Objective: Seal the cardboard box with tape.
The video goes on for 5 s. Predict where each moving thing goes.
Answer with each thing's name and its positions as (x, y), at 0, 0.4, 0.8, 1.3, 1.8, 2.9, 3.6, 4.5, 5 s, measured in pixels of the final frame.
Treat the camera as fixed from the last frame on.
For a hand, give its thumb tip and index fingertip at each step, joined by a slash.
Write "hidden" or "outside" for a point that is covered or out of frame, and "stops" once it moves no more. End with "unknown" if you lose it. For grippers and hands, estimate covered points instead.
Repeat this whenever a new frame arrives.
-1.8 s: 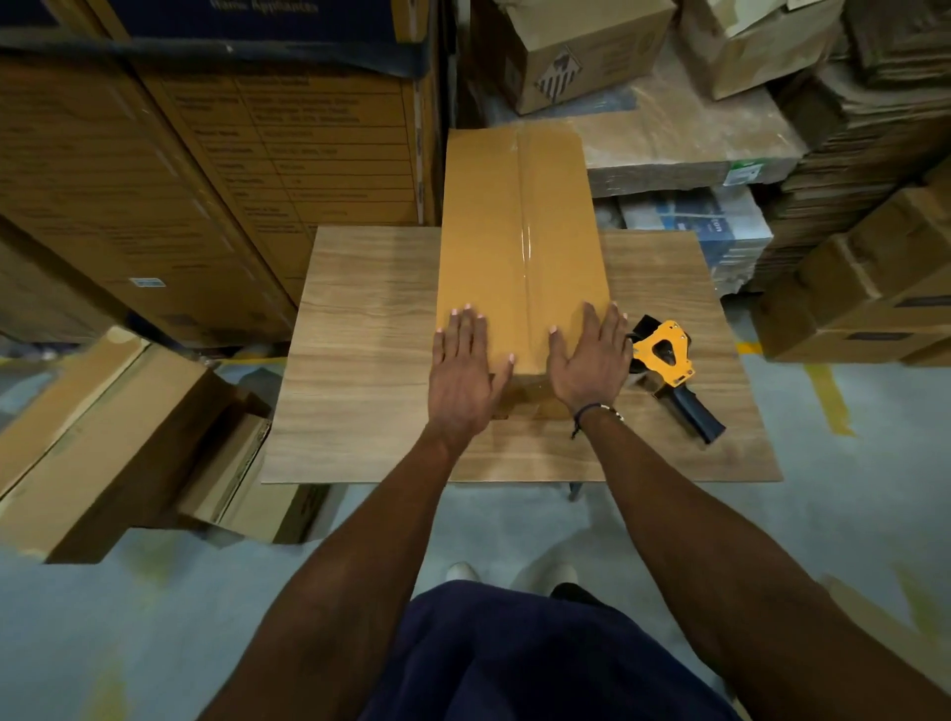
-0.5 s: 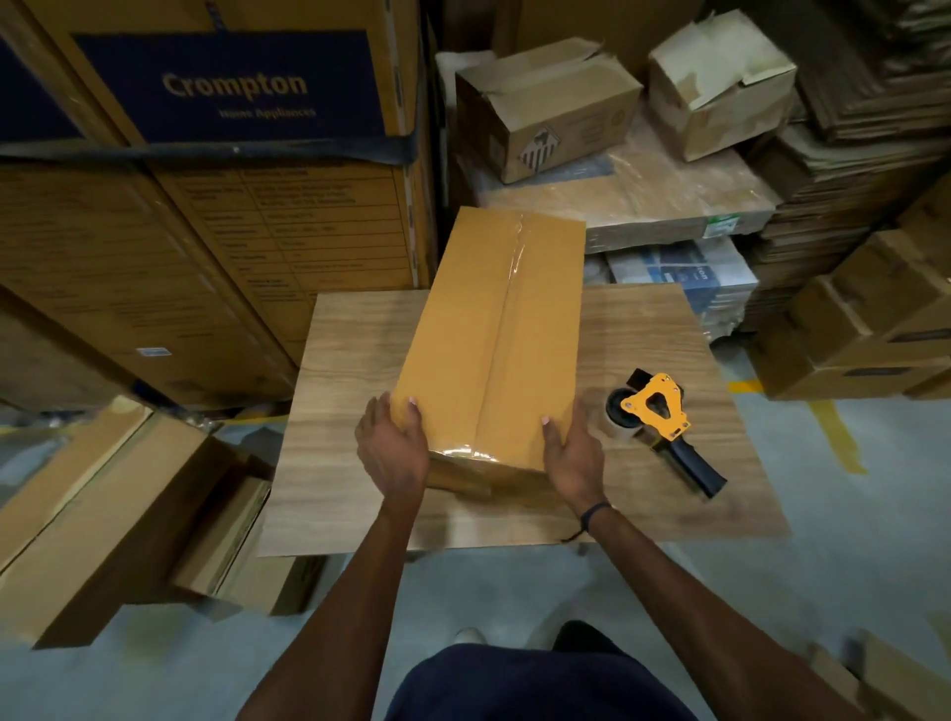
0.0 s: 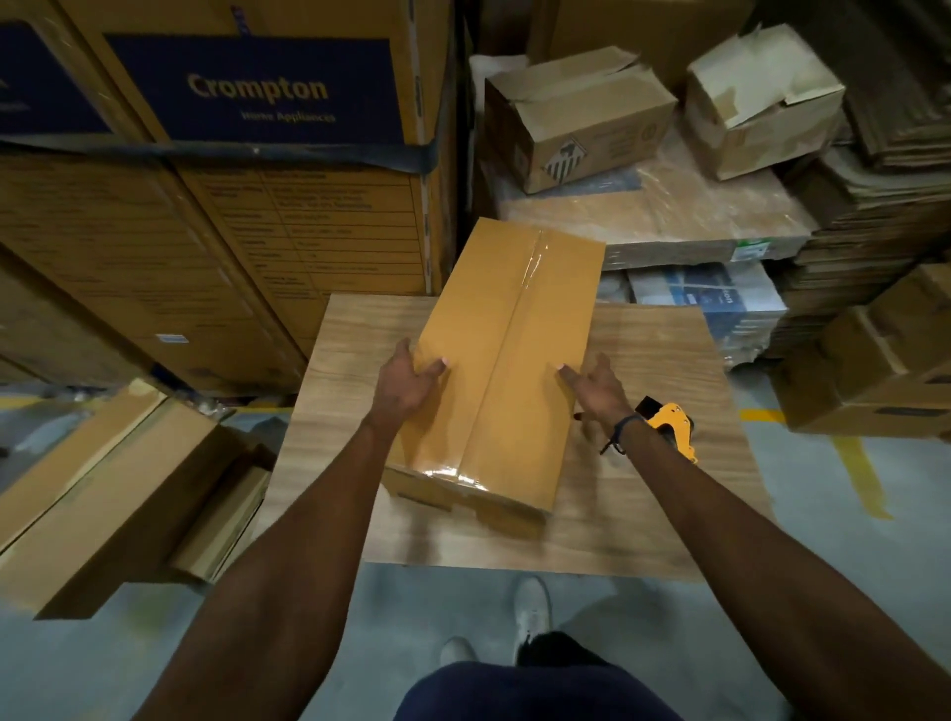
tan cardboard box with clear tape: (502, 364) (511, 378) (491, 395) (445, 392) (450, 383) (458, 362) (476, 363) (534, 340) (531, 338)
left hand: (447, 360)/(416, 348) (444, 356)/(427, 363) (416, 427)/(400, 425) (436, 437)/(427, 456) (409, 389)/(392, 405) (381, 381)/(319, 349) (397, 362)/(364, 338) (530, 353)/(511, 334) (580, 387)/(587, 384)
right hand: (558, 362)/(594, 352) (554, 365)/(584, 351) (520, 378)/(541, 347) (490, 351)/(479, 310) (488, 348)/(488, 313) (560, 360)/(609, 336) (485, 391)/(546, 379) (680, 378)/(678, 378) (663, 476)/(681, 487)

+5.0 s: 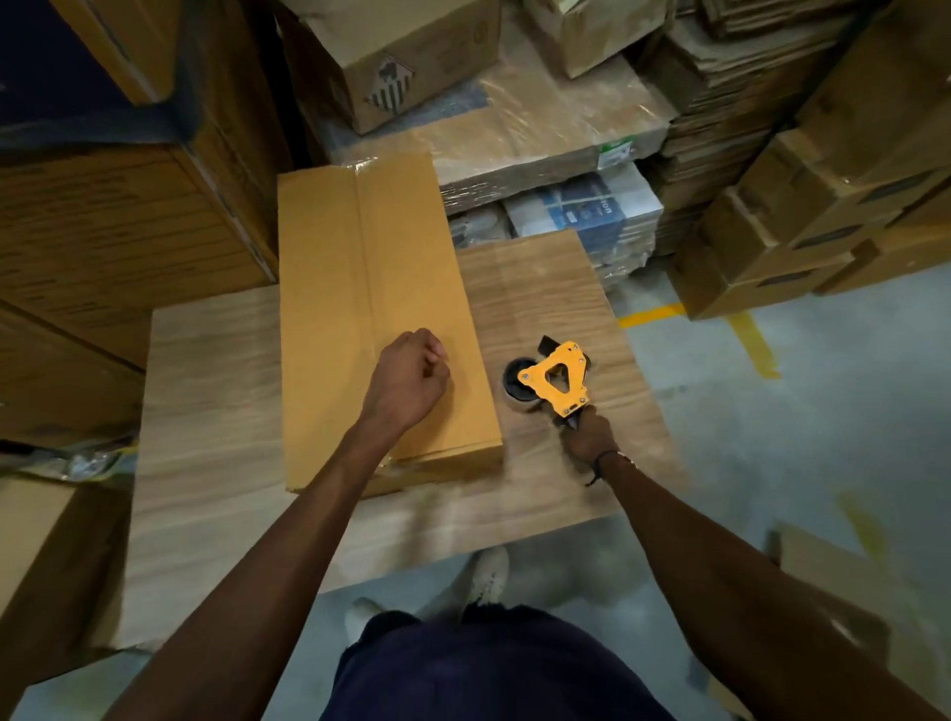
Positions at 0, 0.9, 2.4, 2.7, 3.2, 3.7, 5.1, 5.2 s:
yellow and black tape dispenser: (557, 381) (435, 307) (389, 436) (386, 440) (373, 454) (450, 432) (532, 395) (533, 379)
left hand: (435, 367)/(442, 361) (382, 335)/(413, 363) (276, 477)/(281, 490) (257, 496)/(248, 460) (365, 528)/(319, 463) (369, 526)/(315, 451) (382, 518)/(320, 449) (380, 518)/(318, 451)
right hand: (556, 425)/(578, 426) (475, 355)/(500, 354) (439, 463)/(429, 439) (441, 472)/(424, 434) (407, 443)/(459, 452) (482, 428)/(516, 437) (564, 379)/(603, 401) (568, 369)/(611, 389)

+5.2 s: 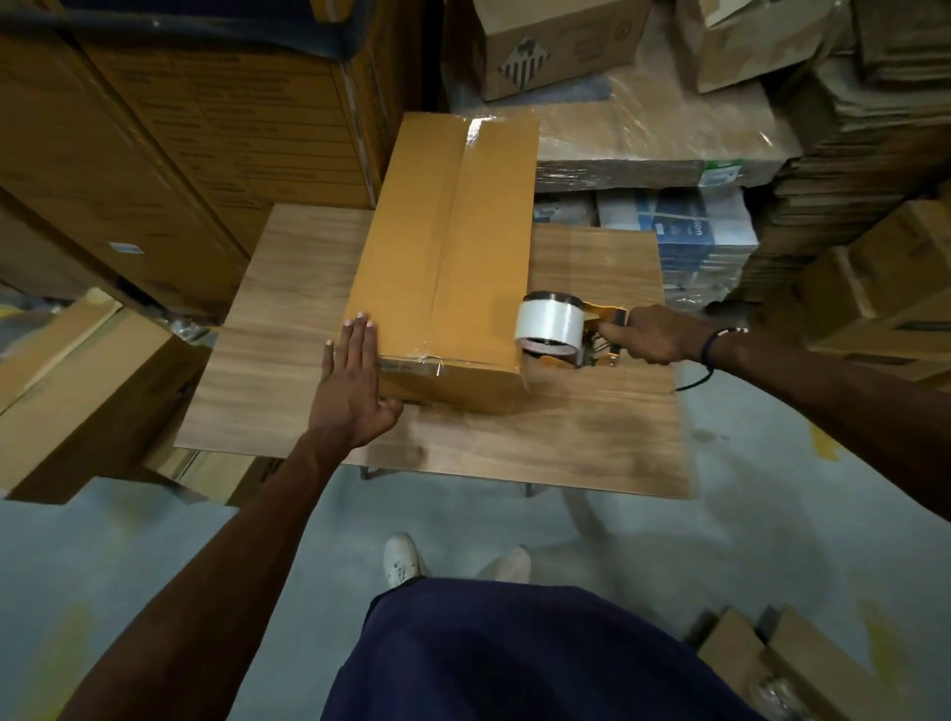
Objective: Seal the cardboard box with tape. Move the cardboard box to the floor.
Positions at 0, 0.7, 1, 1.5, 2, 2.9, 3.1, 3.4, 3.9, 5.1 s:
tan cardboard box with clear tape: (449, 253) (448, 249) (447, 247) (439, 246) (435, 237) (441, 242) (443, 240) (452, 239) (453, 233) (636, 259)
yellow and black tape dispenser: (565, 333) (591, 364) stops
left hand: (399, 400)/(368, 329) (403, 399)/(369, 327) (397, 365)/(379, 326) (450, 366)/(466, 324) (368, 350)/(381, 306) (352, 297)/(357, 296) (375, 276)/(364, 264) (395, 226)/(381, 222) (401, 203)/(393, 210) (522, 216)/(524, 168)
right hand: (598, 325)/(632, 357) (589, 409)/(611, 416) (571, 339)/(576, 325) (469, 366)/(469, 318) (485, 331)/(487, 306) (523, 325)/(525, 319) (509, 286)/(517, 279) (506, 220)/(520, 222) (516, 213)/(527, 206) (773, 340)/(823, 307)

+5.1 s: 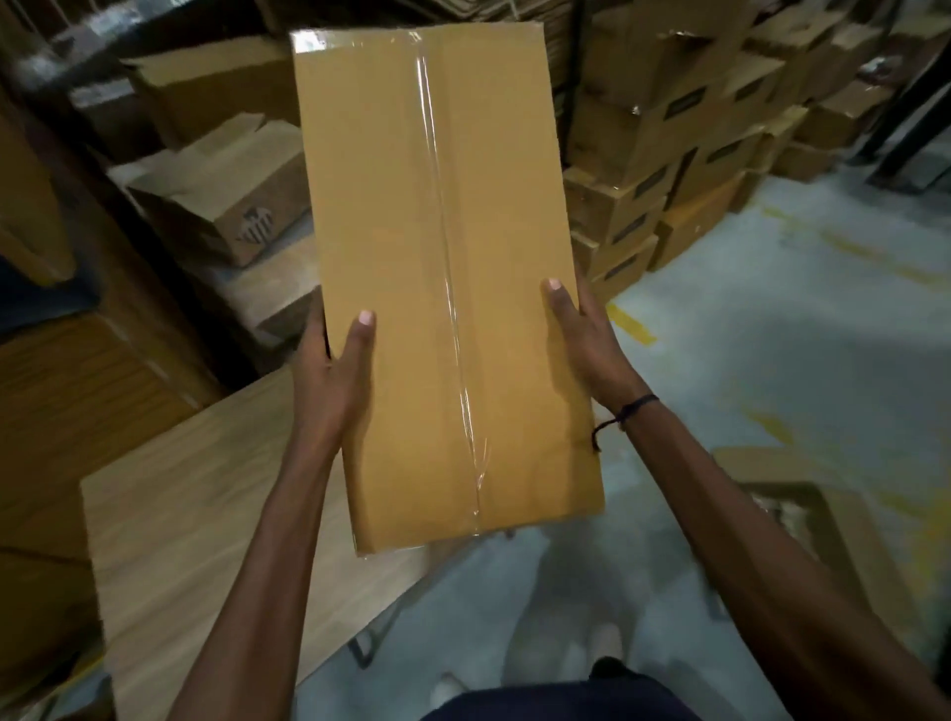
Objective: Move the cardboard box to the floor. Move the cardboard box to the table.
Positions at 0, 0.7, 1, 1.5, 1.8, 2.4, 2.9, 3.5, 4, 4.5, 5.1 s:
tan cardboard box with clear tape: (450, 290) (746, 314) (707, 281) (627, 302) (601, 341) (583, 376) (596, 395) stops
left hand: (364, 310)/(338, 283) (698, 297)/(667, 297) (665, 266)/(643, 275) (600, 293)/(586, 301) (579, 340)/(565, 343) (570, 380)/(556, 382) (585, 367)/(583, 365) (645, 321)/(640, 311) (553, 504)/(542, 499) outside outside
right hand: (554, 280)/(560, 250) (853, 299)/(850, 286) (781, 252)/(778, 244) (662, 270)/(657, 267) (625, 313)/(621, 314) (608, 358)/(604, 356) (620, 346)/(618, 341) (664, 291)/(648, 288) (562, 439)/(547, 442) (401, 644)/(388, 651) outside

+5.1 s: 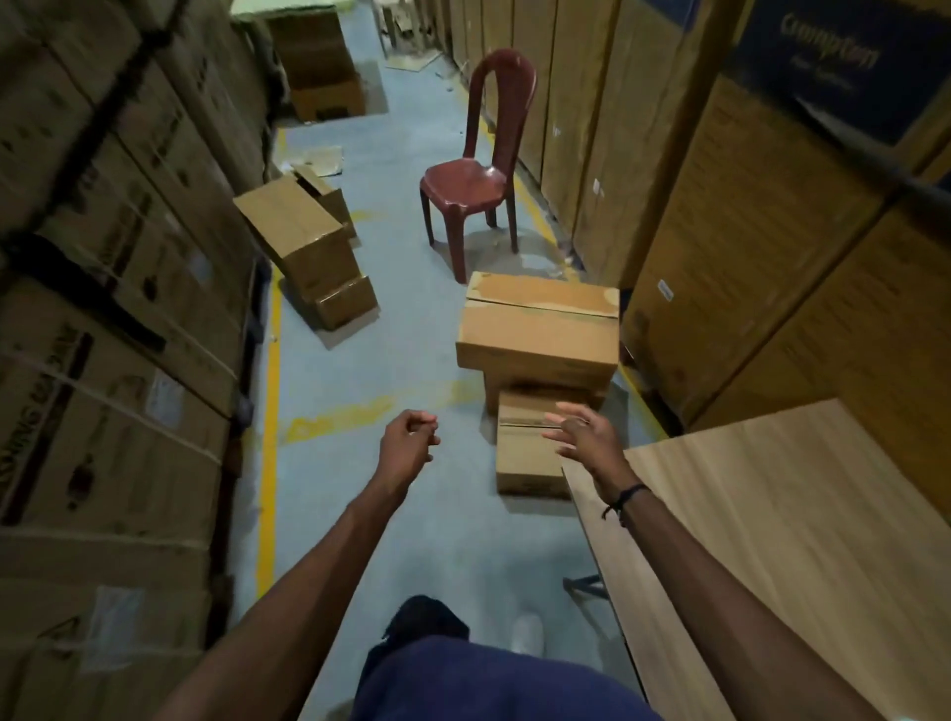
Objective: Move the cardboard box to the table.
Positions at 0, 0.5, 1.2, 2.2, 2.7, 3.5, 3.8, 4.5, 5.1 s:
worn cardboard box with torn patches: (539, 323) (539, 323) (539, 323) (538, 317) (547, 252) (574, 329) (659, 416) (929, 644) (910, 659)
left hand: (430, 428)/(433, 427) (402, 299)/(407, 297) (487, 225)/(480, 218) (532, 294)/(538, 289) (546, 224)/(558, 223) (585, 265)/(623, 258) (667, 342)/(697, 320) (916, 547)/(925, 514) (817, 579)/(823, 541)
right hand: (559, 416)/(555, 409) (521, 323)/(522, 321) (540, 289)/(552, 309) (528, 327)/(543, 359) (539, 257)/(559, 293) (561, 334)/(603, 400) (660, 451)/(704, 524) outside outside

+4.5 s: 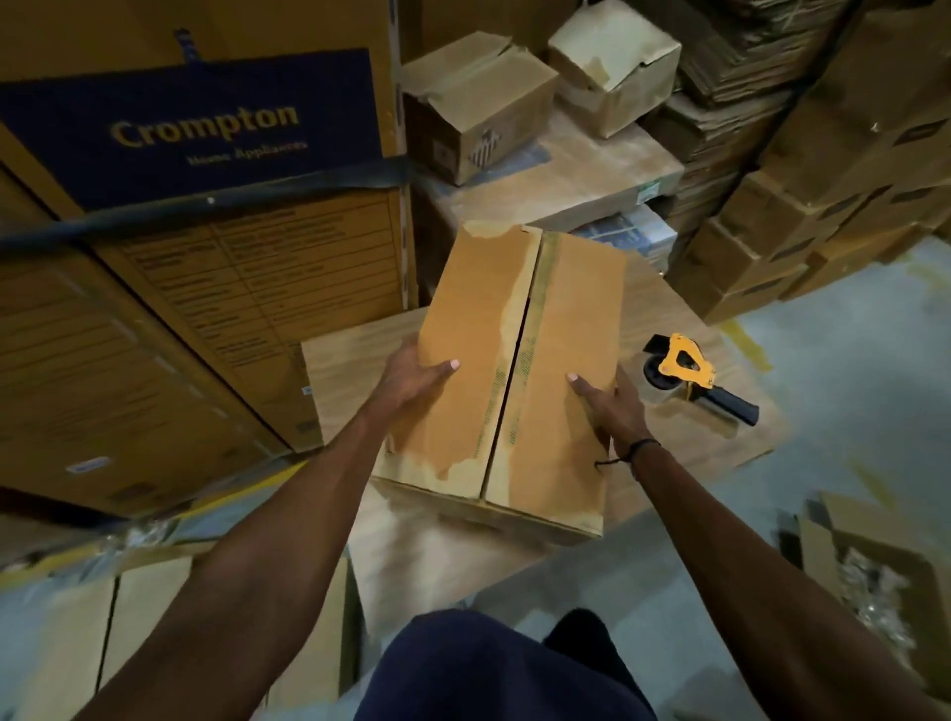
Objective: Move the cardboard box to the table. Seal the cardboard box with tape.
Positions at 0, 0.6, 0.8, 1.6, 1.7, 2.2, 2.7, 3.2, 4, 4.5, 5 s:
yellow and black tape dispenser: (687, 367) (687, 367) (687, 367) (687, 367) (687, 367) (687, 367) (670, 370) (710, 273) (531, 285) (468, 320) (494, 318)
worn cardboard box with torn patches: (516, 372) (514, 381) (522, 379) (510, 353) (511, 348) (510, 336) (511, 339) (517, 341) (567, 352) stops
left hand: (461, 360)/(428, 340) (485, 425)/(453, 410) (529, 444)/(483, 438) (468, 389)/(439, 364) (463, 379)/(436, 352) (564, 337)/(552, 310) (634, 328)/(604, 304) (647, 357)/(618, 305) (527, 320)/(554, 315) (463, 378)/(459, 370) (418, 367)/(408, 375)
right hand: (571, 373)/(599, 362) (567, 381)/(561, 333) (554, 364)/(539, 316) (574, 364)/(575, 324) (575, 369)/(579, 328) (690, 339)/(699, 319) (708, 404)/(708, 390) (749, 288)/(746, 307) (578, 263)/(597, 306) (512, 293)/(533, 329) (528, 291)/(548, 323)

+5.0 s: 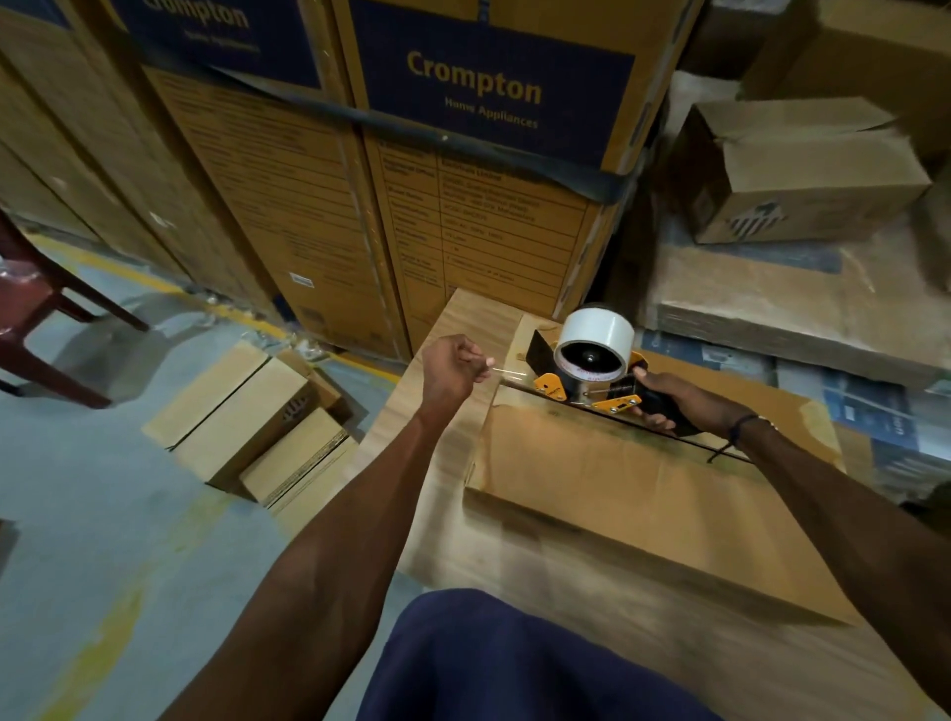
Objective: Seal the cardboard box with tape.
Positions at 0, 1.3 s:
yellow and black tape dispenser: (588, 372) (575, 389)
left hand: (489, 362)/(477, 362) (466, 392)/(462, 374)
right hand: (631, 367)/(634, 414) (604, 445)/(615, 430)

